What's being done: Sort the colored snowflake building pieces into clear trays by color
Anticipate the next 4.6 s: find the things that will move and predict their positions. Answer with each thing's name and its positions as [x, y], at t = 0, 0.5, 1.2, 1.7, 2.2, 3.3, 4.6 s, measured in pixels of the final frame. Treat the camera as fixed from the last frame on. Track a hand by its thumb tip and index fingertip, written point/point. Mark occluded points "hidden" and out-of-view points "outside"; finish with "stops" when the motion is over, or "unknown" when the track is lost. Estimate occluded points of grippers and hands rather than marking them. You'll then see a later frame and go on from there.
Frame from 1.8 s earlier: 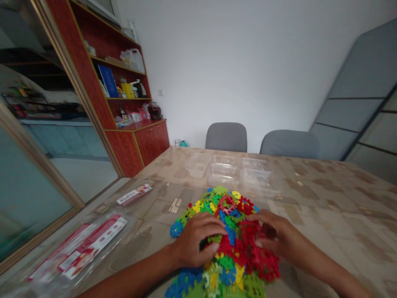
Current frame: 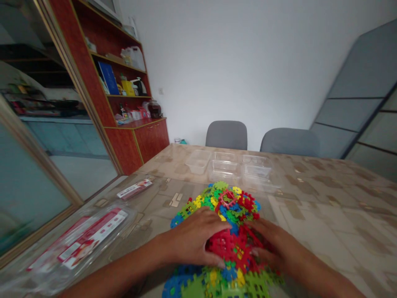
red square piece: [218, 243] [208, 222] [209, 224] [210, 218] [212, 222] [248, 171] [251, 178]
red square frame piece: hidden [275, 257] [273, 241] [277, 232] [277, 242] hidden hidden
left hand: [227, 271]/[235, 234] [206, 231]/[213, 211] [210, 247]/[220, 211] [213, 233]/[220, 205] [212, 238]/[223, 207] [249, 180]/[251, 166] [231, 188]/[235, 186]
right hand: [251, 251]/[243, 230] [258, 227]/[249, 222] [264, 242]/[255, 229] [278, 244]/[270, 231] [282, 253]/[272, 240] [265, 169]/[262, 169] [252, 176]/[252, 174]

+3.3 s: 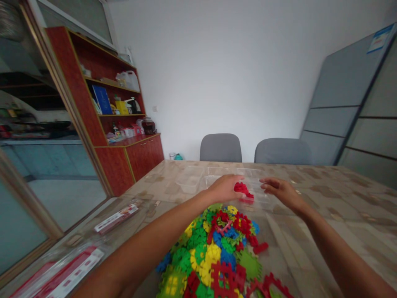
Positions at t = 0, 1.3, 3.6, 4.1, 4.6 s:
red square piece: [242, 189] [246, 197] stops
lime green square piece: [173, 283] [173, 283] [176, 282] [170, 285] [185, 232]
left hand: [244, 198]/[245, 182] [225, 210]/[229, 206] outside/[186, 267] outside/[184, 264] [184, 249]/[196, 217]
right hand: [260, 184]/[258, 184] [248, 192]/[248, 190] unknown

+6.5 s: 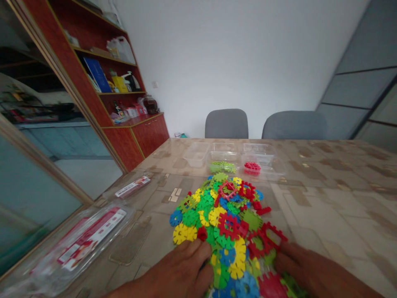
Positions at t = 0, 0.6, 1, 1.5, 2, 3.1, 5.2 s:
lime green solid pieces: [195, 279] [202, 263] [203, 245] [204, 243] [203, 229] [202, 215] [215, 255]
bunch of lime green pieces: hidden [293, 271] [293, 271] [293, 271] [293, 271] [299, 266] [292, 240]
left hand: [203, 274]/[216, 279] [193, 288]/[217, 252] [199, 268]/[216, 228] [200, 264]/[215, 226] [205, 246]/[215, 212] [206, 226]/[211, 204] [221, 295]/[230, 240]
right hand: [296, 291]/[275, 273] [316, 296]/[270, 243] [303, 277]/[268, 234] [274, 251]/[255, 222] [269, 255]/[257, 223] [288, 253]/[284, 250] [313, 263]/[278, 220]

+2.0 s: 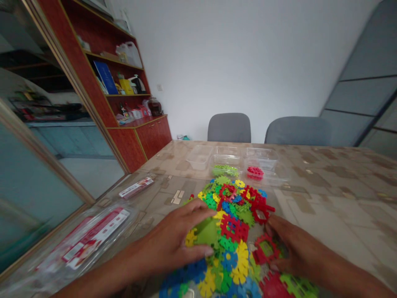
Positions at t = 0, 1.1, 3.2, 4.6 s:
lime green solid pieces: [207, 233] [205, 219] [218, 261] [221, 168]
bunch of lime green pieces: [299, 286] [304, 276] [297, 248] [233, 169]
left hand: [208, 251]/[219, 216] [209, 230]/[214, 208] outside/[233, 246] [224, 167]/[226, 164]
right hand: [273, 263]/[260, 229] [292, 262]/[288, 258] [318, 273]/[282, 226] [229, 166]/[229, 164]

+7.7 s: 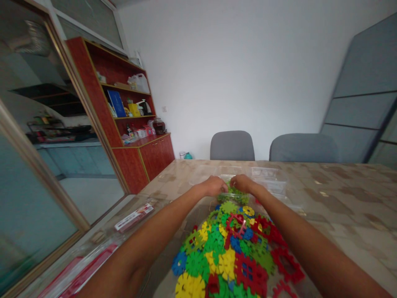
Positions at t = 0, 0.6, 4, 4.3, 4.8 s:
pile of colorful building pieces: [228, 252] [228, 252] [228, 252] [235, 276] [236, 277]
clear package with red and white label: [90, 268] [90, 268] [150, 233] stops
clear package with red label: [61, 279] [61, 279] [115, 236] [115, 241] [115, 241]
bunch of lime green pieces: [235, 190] [234, 192] [240, 197] stops
left hand: [229, 189]/[229, 187] [226, 186]/[227, 181] [131, 253]/[140, 230] [208, 241]/[210, 219] [224, 255]/[227, 235]

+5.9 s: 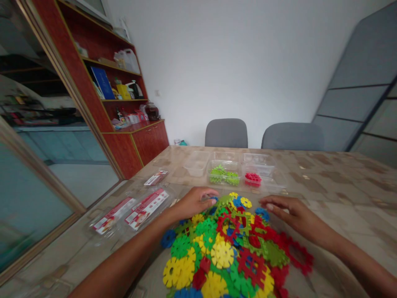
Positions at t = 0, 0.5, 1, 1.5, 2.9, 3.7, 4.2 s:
yellow snowflake piece: [185, 270] [185, 270] [185, 270] [187, 268] [194, 256] [200, 232] [212, 231]
yellow snowflake piece: [222, 253] [222, 253] [222, 253] [233, 257] [228, 247] [226, 236] [228, 232]
left hand: [218, 203]/[221, 197] [223, 221]/[231, 210] [194, 248]/[201, 230] [178, 275]/[193, 260] [193, 268]/[200, 258] [205, 237]/[203, 233] [213, 239]/[207, 225]
right hand: [265, 209]/[257, 209] [261, 219]/[254, 215] [233, 266]/[225, 264] [239, 268]/[228, 252] [232, 256]/[224, 252] [224, 227]/[216, 231] [215, 237]/[215, 235]

